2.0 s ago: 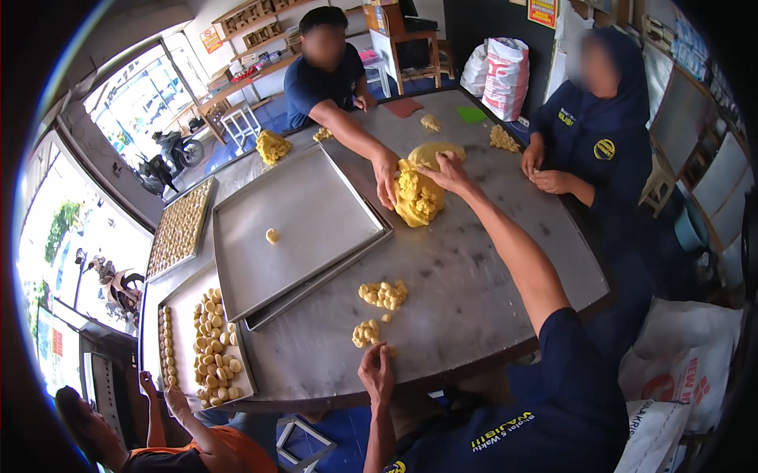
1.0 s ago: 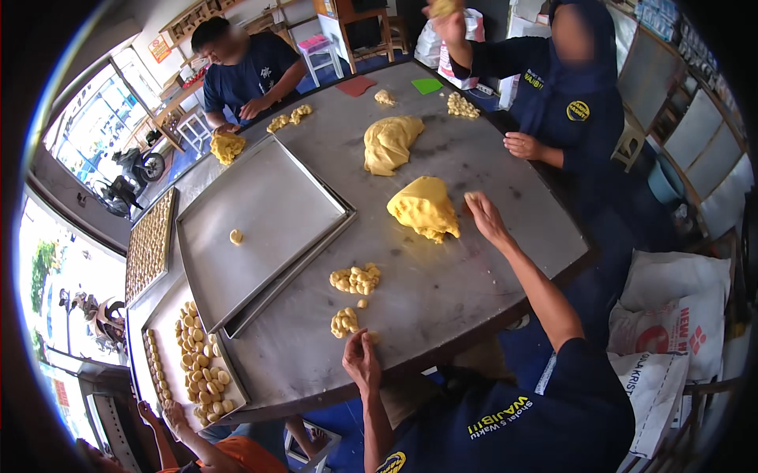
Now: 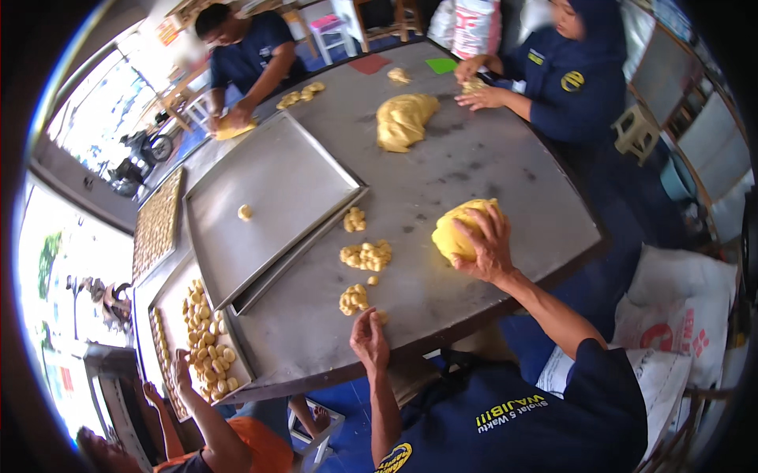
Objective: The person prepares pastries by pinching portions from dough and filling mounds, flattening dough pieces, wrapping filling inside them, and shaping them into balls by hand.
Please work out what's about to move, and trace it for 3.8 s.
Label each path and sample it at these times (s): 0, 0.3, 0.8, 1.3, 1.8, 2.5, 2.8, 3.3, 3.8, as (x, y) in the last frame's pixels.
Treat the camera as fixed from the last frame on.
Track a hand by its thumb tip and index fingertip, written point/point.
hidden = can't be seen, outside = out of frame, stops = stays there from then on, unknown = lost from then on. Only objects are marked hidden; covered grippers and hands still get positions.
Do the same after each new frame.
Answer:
yellow filling mound: (467, 231) (463, 211) stops
small dough piece: (380, 317) (385, 313) (380, 313) (376, 316) (376, 315) (376, 315) (375, 313) (425, 295) (424, 304)
left hand: (374, 311)/(374, 306) (378, 308)/(376, 302) (376, 309)/(375, 302) (368, 310)/(369, 305) (369, 309)/(370, 304) (369, 309)/(367, 304) (371, 310)/(369, 304) (417, 288)/(422, 286) (432, 303)/(425, 301)
right hand: (452, 257)/(455, 221) (437, 205)/(448, 176) (468, 247)/(476, 219) (482, 264)/(476, 251) (478, 257)/(477, 240) (492, 260)/(488, 240) (490, 255)/(481, 240) (475, 293)/(469, 270) (434, 309)/(425, 295)

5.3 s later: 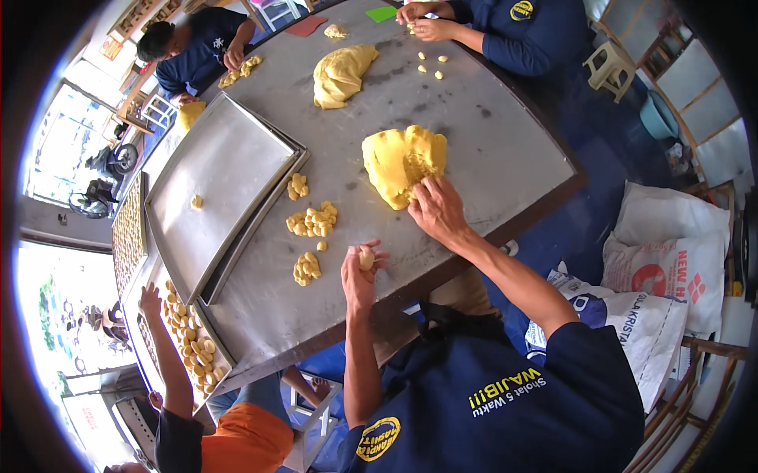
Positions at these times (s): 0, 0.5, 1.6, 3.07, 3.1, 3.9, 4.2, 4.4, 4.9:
small dough piece: (366, 258) hidden hidden (215, 183) stops
left hand: (350, 243)/(371, 243) (374, 263)/(368, 261) (304, 266)/(286, 259) (358, 229)/(345, 223) (359, 229)/(346, 223) (368, 250)/(375, 245) (388, 253)/(386, 255) (389, 260)/(379, 255) (398, 266)/(388, 257)
right hand: (418, 200)/(419, 189) (431, 212)/(425, 202) (442, 207)/(430, 184) (452, 205)/(442, 190) (456, 203)/(447, 185) (414, 252)/(403, 229) (401, 259)/(387, 252) (392, 265)/(383, 254) (387, 260)/(382, 245)

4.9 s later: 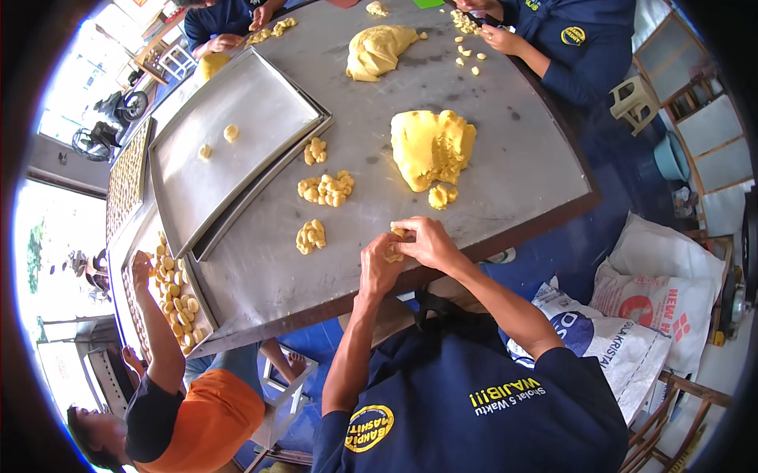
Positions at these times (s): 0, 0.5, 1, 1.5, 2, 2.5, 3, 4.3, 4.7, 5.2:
small dough piece: (394, 246) (368, 238) (371, 244) (377, 247) (224, 163) (216, 145) stops
left hand: (408, 248)/(399, 237) (372, 234)/(378, 233) (369, 235)/(367, 231) (364, 204)/(358, 203) (311, 226)/(303, 208) (381, 250)/(371, 243) (381, 214)/(364, 180) (398, 249)/(390, 242) (406, 249)/(397, 237) (377, 225)/(394, 239)
right hand: (399, 240)/(396, 224) (447, 213)/(444, 200) (454, 206)/(452, 188) (456, 205)/(454, 185) (453, 199)/(450, 185) (467, 210)/(463, 187) (477, 203)/(472, 182) (396, 254)/(386, 243) (393, 250)/(390, 233) (446, 155)/(461, 118)

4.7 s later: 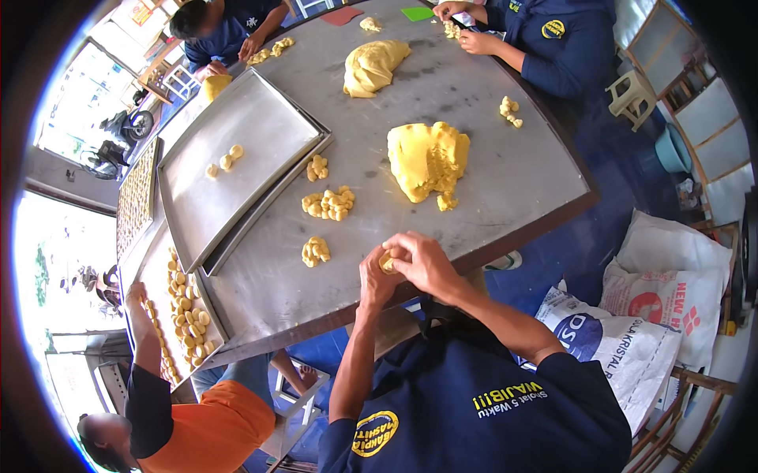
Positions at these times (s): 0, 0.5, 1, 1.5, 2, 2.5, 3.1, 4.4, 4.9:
small dough piece: (387, 263) (387, 262) (373, 253) (368, 260) (374, 269) (253, 135) stops
small cluster of dough pieces: (317, 168) (317, 168) (317, 168) (317, 168) (317, 168) (317, 165) (318, 208) hidden hidden
left hand: (407, 259)/(399, 247) (378, 236)/(395, 250) (377, 245)/(380, 245) (353, 237)/(354, 240) (372, 269)/(366, 256) (325, 160)/(300, 164) (317, 202)/(304, 200) (378, 224)/(363, 205) (380, 233)/(375, 221)
right hand: (394, 260)/(391, 243) (442, 165)/(454, 128) (439, 210)/(444, 190) (447, 219)/(444, 203) (453, 227)/(453, 199) (445, 216)/(442, 201) (446, 222)/(446, 199) (459, 213)/(452, 199) (466, 216)/(460, 197)

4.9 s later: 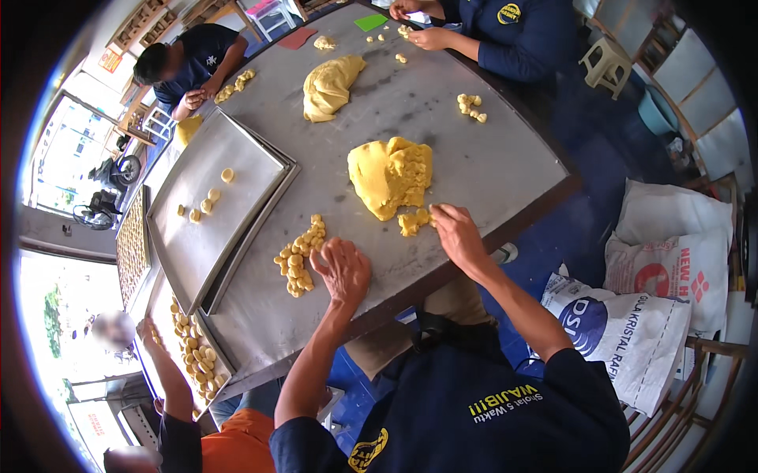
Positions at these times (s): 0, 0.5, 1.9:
small dough piece: hidden (361, 284) (377, 271)
left hand: (358, 253)/(351, 242) (352, 283)/(346, 275) (385, 270)/(376, 264)
right hand: (440, 223)/(431, 205) (447, 238)/(438, 214) (379, 264)/(365, 243)

